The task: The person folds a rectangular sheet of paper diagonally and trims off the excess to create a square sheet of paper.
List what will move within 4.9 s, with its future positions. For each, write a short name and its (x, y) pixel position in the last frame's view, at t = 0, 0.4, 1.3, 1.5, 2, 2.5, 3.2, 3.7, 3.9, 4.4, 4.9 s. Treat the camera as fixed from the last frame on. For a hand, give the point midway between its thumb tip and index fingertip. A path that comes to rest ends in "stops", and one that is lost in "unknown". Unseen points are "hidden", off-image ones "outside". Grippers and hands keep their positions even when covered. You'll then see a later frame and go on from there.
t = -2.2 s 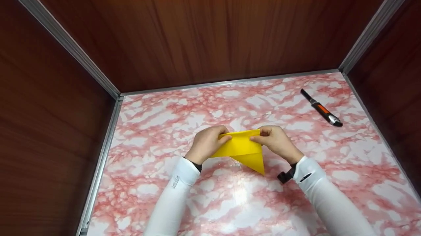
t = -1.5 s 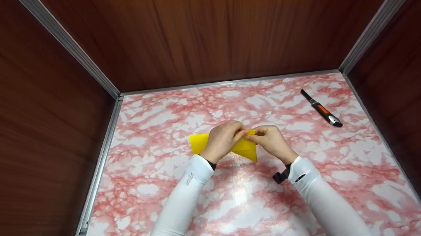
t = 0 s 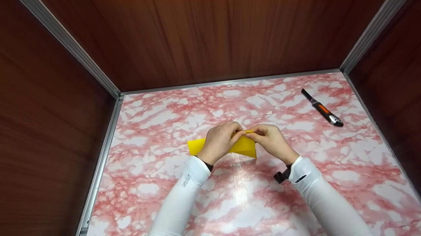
folded yellow paper: (234, 146) (236, 143) (236, 145) (236, 144) (237, 142) (238, 142) (243, 141) (247, 139) (246, 139) (248, 139) (239, 141)
left hand: (247, 132) (243, 133) (238, 136) (237, 135) (234, 137) (230, 137) (228, 137) (223, 135) (222, 135) (221, 135) (234, 133)
right hand: (248, 133) (251, 131) (251, 132) (253, 131) (258, 130) (261, 128) (268, 127) (274, 126) (274, 126) (275, 126) (260, 130)

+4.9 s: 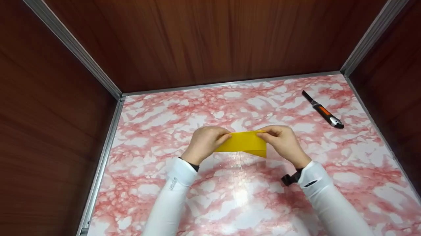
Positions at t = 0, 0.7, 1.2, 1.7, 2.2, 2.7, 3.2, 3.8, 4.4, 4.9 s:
folded yellow paper: (239, 142) (237, 146) (234, 145) (234, 145) (235, 150) (236, 145) (238, 140) (243, 135) (245, 137) (247, 141)
left hand: (235, 134) (247, 136) (244, 136) (244, 134) (252, 135) (240, 136) (231, 133) (218, 129) (215, 132) (215, 132)
right hand: (261, 131) (251, 134) (254, 133) (249, 140) (246, 138) (252, 138) (260, 134) (269, 129) (273, 130) (272, 131)

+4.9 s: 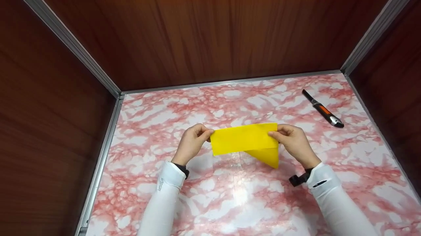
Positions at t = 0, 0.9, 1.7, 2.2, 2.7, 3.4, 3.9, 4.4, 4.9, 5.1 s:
folded yellow paper: (247, 140) (245, 151) (243, 153) (243, 152) (242, 153) (237, 146) stops
left hand: (215, 131) (214, 138) (246, 153) unknown
right hand: (272, 130) (264, 140) (263, 141) (259, 144) (258, 148) (256, 159) (251, 164) (250, 164) (250, 164) (253, 161)

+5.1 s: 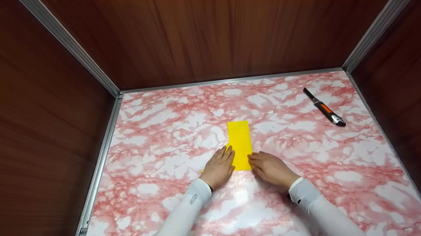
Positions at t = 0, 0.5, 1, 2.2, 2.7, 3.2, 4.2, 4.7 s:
black and orange utility knife: (325, 109) (325, 109) (325, 109) (299, 122) (284, 133) (283, 135) (279, 134) (274, 138)
right hand: (254, 161) (306, 125) (328, 120) (308, 135) (295, 148) (293, 141) (285, 135) (278, 139)

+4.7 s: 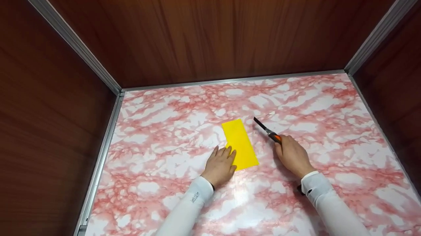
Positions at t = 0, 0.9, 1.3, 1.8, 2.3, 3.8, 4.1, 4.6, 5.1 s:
black and orange utility knife: (276, 138) (273, 147) (277, 150) (277, 151) (282, 157) (277, 160) (277, 160) (280, 158) (281, 158)
left hand: (239, 156) (243, 155) (246, 154) (245, 152) (242, 148) (245, 152) stops
right hand: (280, 140) (274, 148) (278, 150) (278, 152) (283, 157) stops

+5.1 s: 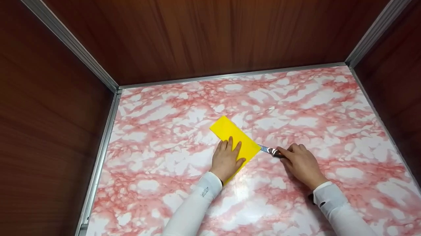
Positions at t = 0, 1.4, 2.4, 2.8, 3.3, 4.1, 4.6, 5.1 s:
black and orange utility knife: (281, 154) (277, 150) (270, 152) (270, 150) (273, 149) (267, 146) (271, 144) (271, 144)
right hand: (282, 152) (279, 148) (272, 150) (273, 149) (276, 147) (268, 145) (273, 142) (271, 142)

